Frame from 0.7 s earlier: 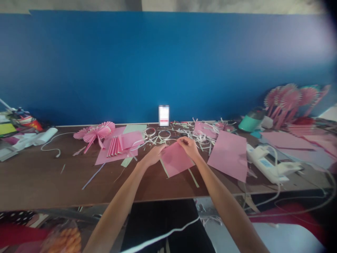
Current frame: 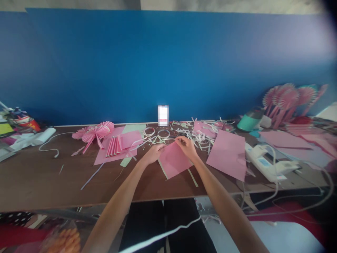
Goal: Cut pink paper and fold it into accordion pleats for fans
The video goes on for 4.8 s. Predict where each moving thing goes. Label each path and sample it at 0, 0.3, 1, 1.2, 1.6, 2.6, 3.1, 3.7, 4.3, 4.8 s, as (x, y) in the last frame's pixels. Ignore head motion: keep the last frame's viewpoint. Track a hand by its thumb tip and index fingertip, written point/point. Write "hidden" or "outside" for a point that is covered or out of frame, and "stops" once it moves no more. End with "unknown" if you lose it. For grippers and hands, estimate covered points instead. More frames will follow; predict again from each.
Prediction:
right hand: (178, 140)/(176, 140) (180, 140)/(178, 133) (173, 147)/(171, 149) (177, 144)/(176, 146) (181, 141)/(181, 142) (179, 143)/(176, 141) (180, 144)/(176, 144) (178, 142)/(174, 141) (175, 144)/(173, 144) (175, 144)/(172, 144)

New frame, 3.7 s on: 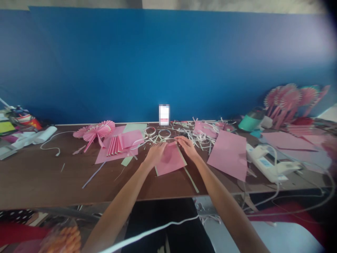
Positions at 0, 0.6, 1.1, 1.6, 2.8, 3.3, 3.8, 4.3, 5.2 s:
pink paper sheet with pale green edges: (170, 159) (170, 160) (171, 160) (167, 160) (165, 159) (163, 160) (164, 161) (166, 160) (169, 160)
right hand: (179, 141)/(175, 140) (176, 143)/(174, 144) (176, 144)/(172, 144) (172, 147)/(169, 145) (172, 148)/(170, 150) stops

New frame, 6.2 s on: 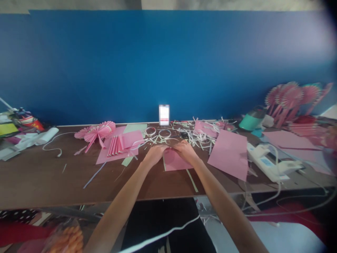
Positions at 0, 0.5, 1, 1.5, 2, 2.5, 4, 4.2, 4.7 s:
pink paper sheet with pale green edges: (175, 160) (177, 160) (175, 160) (175, 162) (169, 152) (168, 159) (168, 165) stops
left hand: (167, 150)/(171, 147) (167, 149)/(172, 147) (164, 150)/(170, 148) (165, 150)/(171, 148) (159, 145)/(164, 140) (169, 147)/(168, 146) (168, 149)/(168, 147) (168, 149)/(169, 148) (167, 150)/(167, 150)
right hand: (174, 149)/(172, 150) (176, 148)/(173, 149) (170, 150)/(169, 149) (171, 149)/(172, 149) (178, 144)/(175, 144) (173, 145)/(173, 144) stops

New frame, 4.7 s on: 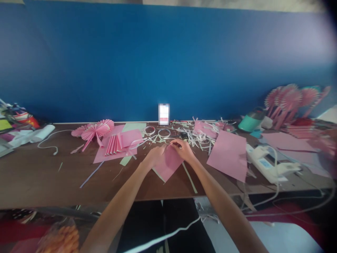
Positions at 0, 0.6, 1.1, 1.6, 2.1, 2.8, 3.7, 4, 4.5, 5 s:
left hand: (166, 150)/(166, 149) (167, 150)/(165, 151) (167, 149)/(166, 149) (167, 150)/(165, 153) (169, 150)/(168, 152) (167, 149)/(165, 150) (168, 149)/(169, 150) (165, 149)/(167, 149) (161, 150)/(165, 148) (159, 150)/(164, 149)

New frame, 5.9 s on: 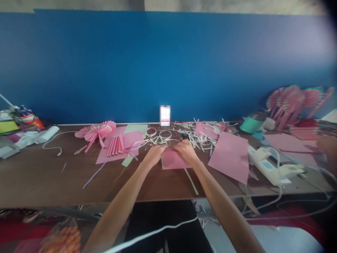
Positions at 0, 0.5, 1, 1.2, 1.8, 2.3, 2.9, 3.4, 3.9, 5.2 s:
pink paper sheet with pale green edges: (174, 159) (175, 160) (174, 161) (176, 161) (170, 157) (171, 151) (169, 155) (167, 155) (165, 155) (161, 154)
left hand: (163, 150)/(168, 148) (167, 150)/(169, 149) (164, 149)/(168, 148) (166, 150)/(170, 148) (160, 147)/(162, 146) (156, 145)/(160, 141) (162, 150)/(168, 143) (167, 149)/(168, 146) stops
right hand: (174, 149)/(174, 151) (174, 148)/(172, 150) (172, 149)/(170, 147) (173, 149)/(171, 149) (174, 149)/(173, 147) (181, 144)/(178, 142) (177, 146)/(172, 146) (175, 144)/(171, 143) (174, 146)/(171, 145) (171, 147)/(169, 147)

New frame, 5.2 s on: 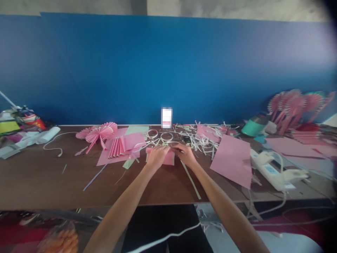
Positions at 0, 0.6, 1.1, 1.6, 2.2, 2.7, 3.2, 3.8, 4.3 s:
pink paper sheet with pale green edges: (163, 157) (161, 158) (164, 157) (168, 155) (171, 155) (172, 156) (171, 153) stops
left hand: (167, 151)/(170, 150) (167, 152)/(169, 153) (166, 152)/(169, 151) (165, 151)/(169, 150) (165, 151)/(171, 147) (164, 151)/(169, 148) (164, 151)/(170, 145) (163, 145)/(165, 144) (159, 142)/(161, 143)
right hand: (173, 150)/(171, 149) (176, 153)/(173, 153) (176, 151)/(175, 152) (177, 150)/(176, 152) (177, 149)/(175, 150) (178, 149)/(174, 149) (176, 149)/(173, 149) (181, 146)/(179, 145) (183, 144)/(181, 143)

